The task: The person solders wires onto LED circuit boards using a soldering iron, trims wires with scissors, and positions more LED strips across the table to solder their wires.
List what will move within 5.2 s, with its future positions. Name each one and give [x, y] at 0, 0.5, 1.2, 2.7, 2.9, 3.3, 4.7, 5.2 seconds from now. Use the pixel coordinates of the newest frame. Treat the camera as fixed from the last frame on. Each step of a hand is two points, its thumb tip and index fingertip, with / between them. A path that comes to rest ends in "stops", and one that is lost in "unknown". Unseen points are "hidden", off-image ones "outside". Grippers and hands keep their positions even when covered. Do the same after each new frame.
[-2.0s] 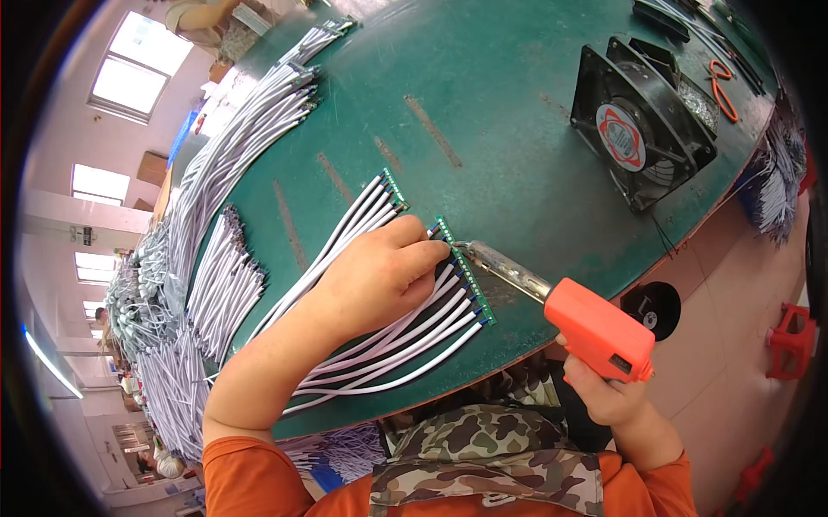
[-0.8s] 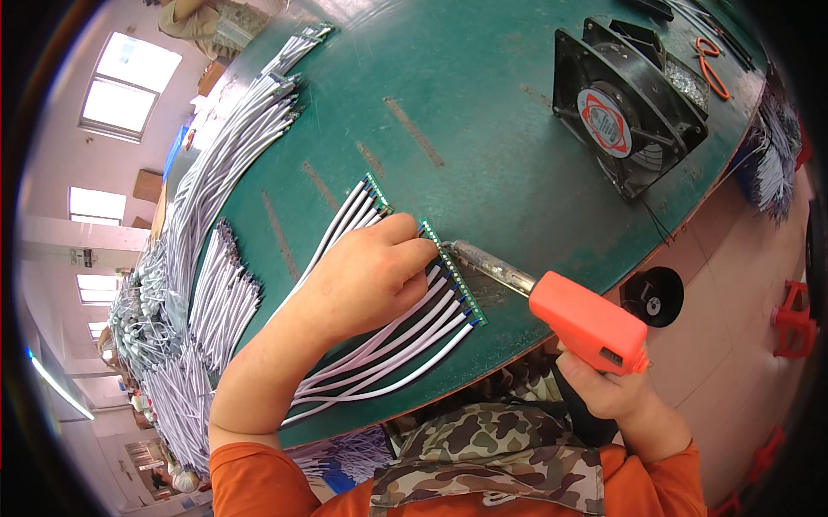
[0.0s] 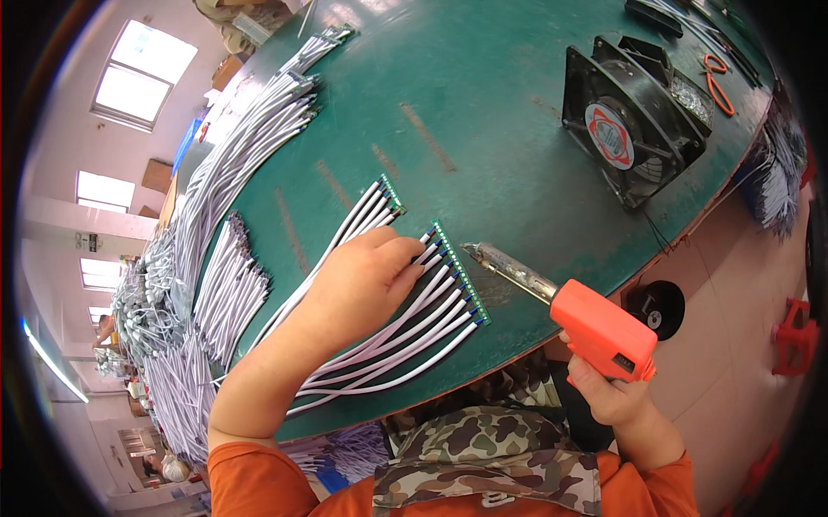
orange soldering gun: [595, 324] [603, 324] [595, 311] [574, 307] [573, 309] [586, 304] [592, 298] [576, 292]
left hand: [414, 271]/[418, 255] [408, 263]/[414, 249] [413, 260]/[429, 244] [415, 259]/[433, 246] [414, 259]/[433, 246] [415, 260]/[432, 247] [409, 247]/[424, 232] [408, 253]/[432, 235]
right hand: [567, 373]/[574, 334] [576, 368]/[581, 333] [565, 361]/[573, 323] [551, 360]/[559, 310] [552, 359]/[560, 311] [570, 347]/[569, 312] [572, 346]/[571, 306] [560, 341]/[556, 301]

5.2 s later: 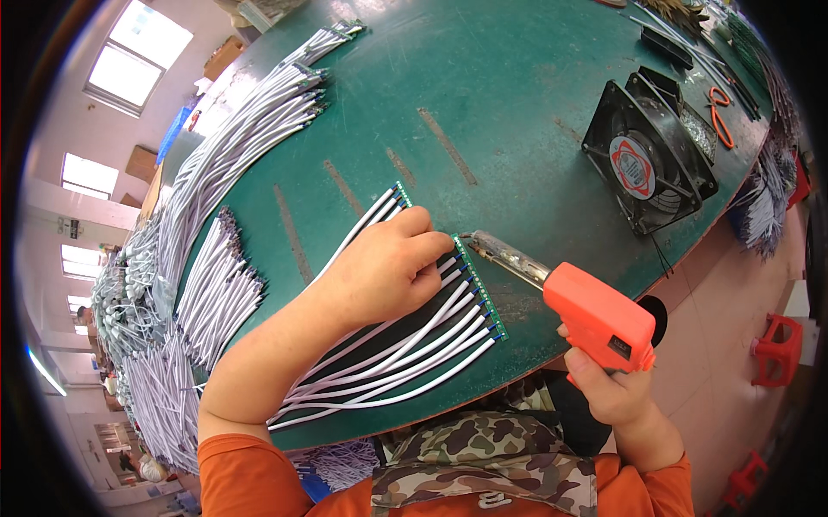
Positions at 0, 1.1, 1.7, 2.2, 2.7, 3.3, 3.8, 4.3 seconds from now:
orange soldering gun: [590, 310] [580, 308] [579, 309] [591, 305] [583, 305] [598, 312] [622, 323] [611, 323]
left hand: [422, 265]/[448, 248] [421, 260]/[441, 249] [421, 258]/[440, 249] [420, 259]/[436, 251] [421, 260]/[438, 250] [399, 275]/[421, 259] [378, 288]/[388, 270] [383, 250]/[388, 237]
right hand: [574, 356]/[571, 318] [560, 360]/[567, 317] [558, 361]/[567, 316] [575, 357]/[576, 312] [563, 354]/[574, 311] [578, 361]/[579, 322] [592, 375]/[599, 331] [584, 374]/[591, 328]

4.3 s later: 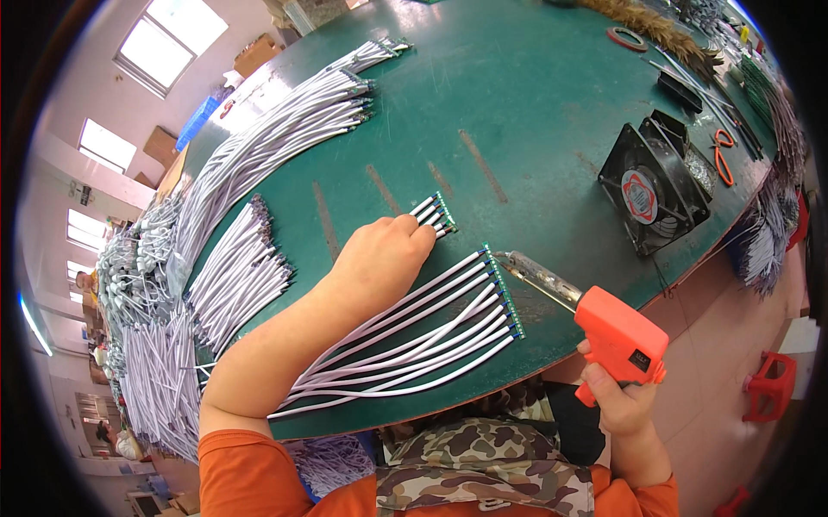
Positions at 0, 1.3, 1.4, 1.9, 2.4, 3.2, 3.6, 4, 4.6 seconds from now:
orange soldering gun: [615, 328] [614, 321] [613, 318] [598, 302] [581, 298] [577, 304] [575, 306] [581, 305] [587, 304]
single white wire with small LED board: hidden [449, 241] [454, 240] [460, 246] stops
left hand: [415, 252]/[421, 241] [440, 257]/[449, 235] [441, 256]/[451, 237] [438, 257]/[452, 247] [437, 257]/[455, 246] [437, 257]/[456, 247] [437, 258]/[454, 247] [439, 257]/[454, 248] [445, 269]/[457, 257]
right hand: [590, 373]/[597, 333] [588, 368]/[596, 323] [588, 364]/[595, 320] [575, 348]/[582, 308] [566, 345]/[566, 311] [561, 342]/[562, 321] [560, 344]/[562, 311] [565, 346]/[565, 314] [569, 347]/[572, 310]

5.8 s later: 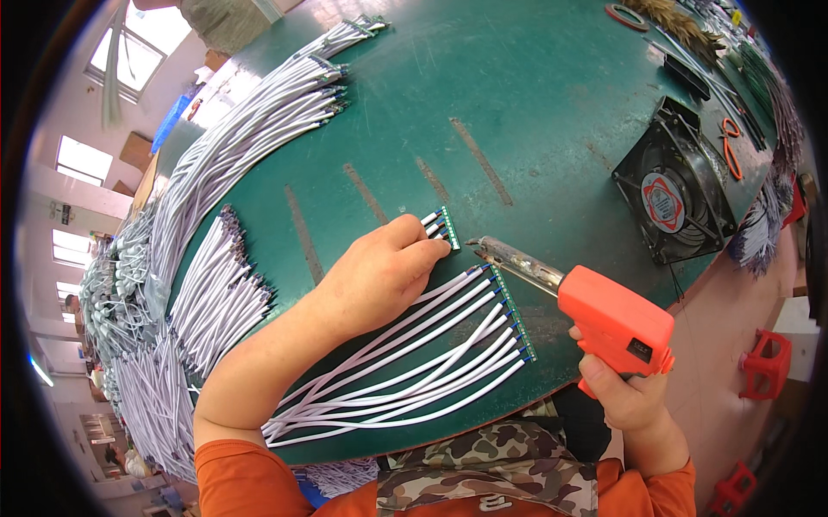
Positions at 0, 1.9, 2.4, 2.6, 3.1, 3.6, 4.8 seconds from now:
orange soldering gun: [607, 314] [588, 301] [599, 293] [595, 293] [587, 296] [599, 294] [598, 292]
right hand: [586, 370]/[591, 324] [563, 361]/[568, 312] [579, 348]/[581, 300] [575, 347]/[577, 301] [563, 356]/[568, 300] [571, 357]/[578, 293] [572, 354]/[578, 310]

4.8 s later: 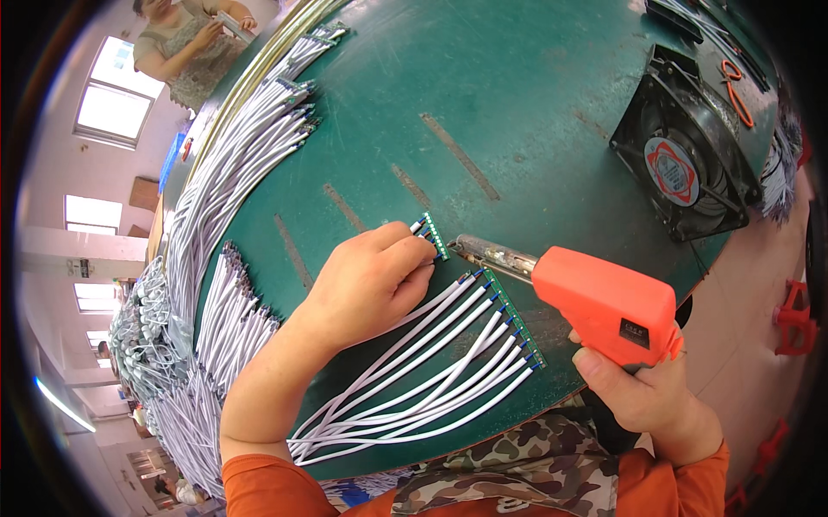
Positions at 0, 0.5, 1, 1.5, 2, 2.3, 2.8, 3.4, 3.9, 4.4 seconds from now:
orange soldering gun: [596, 299] [606, 303] hidden [748, 110] [737, 120] stops
orange-handled scissors: [732, 85] [732, 85] [732, 85] [732, 85] [732, 85] [732, 85] [759, 121] [561, 271] [475, 205] [477, 207]
short green LED strip with white wires: [436, 235] [436, 232] [426, 235] [425, 231] [425, 227] [422, 232] [438, 226] [432, 222] [440, 224] [459, 225]
left hand: [419, 270]/[428, 259] [425, 262]/[428, 256] [415, 262]/[413, 257] [415, 257]/[410, 254] [413, 255]/[409, 251] [413, 262]/[410, 255] [422, 261]/[422, 256] [429, 240]/[426, 230] [437, 239]/[432, 230] [448, 251]/[450, 239]
right hand: [579, 361]/[582, 311] [585, 370]/[589, 309] [799, 357]/[804, 289] [743, 116]/[725, 108] [741, 125]/[731, 155] [747, 96]/[753, 86] [754, 111]/[747, 82] [558, 290]/[536, 214] [449, 217]/[453, 177] [462, 216]/[455, 179]

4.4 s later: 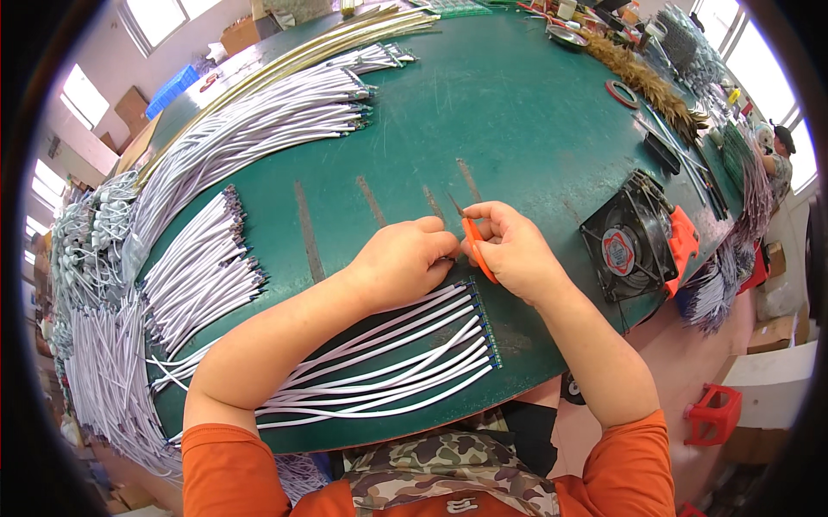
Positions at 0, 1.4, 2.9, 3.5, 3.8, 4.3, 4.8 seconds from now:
orange-handled scissors: [474, 242] [469, 275] [471, 248] [500, 221] [478, 226] [553, 272] [708, 224]
short green LED strip with white wires: [458, 249] [447, 244] [443, 223] [458, 216] [460, 224] [467, 241] [458, 255]
left hand: [445, 266]/[449, 257] [433, 251]/[416, 227] [439, 236]/[424, 200] [450, 221]/[434, 188] [452, 233]/[440, 201] [458, 246]/[463, 237] [448, 266]/[444, 260]
right hand: [464, 243]/[464, 216] [465, 276]/[471, 261] [479, 247]/[478, 223] [487, 218]/[492, 185] [471, 221]/[469, 190] [531, 270]/[544, 228] [709, 216]/[714, 203]

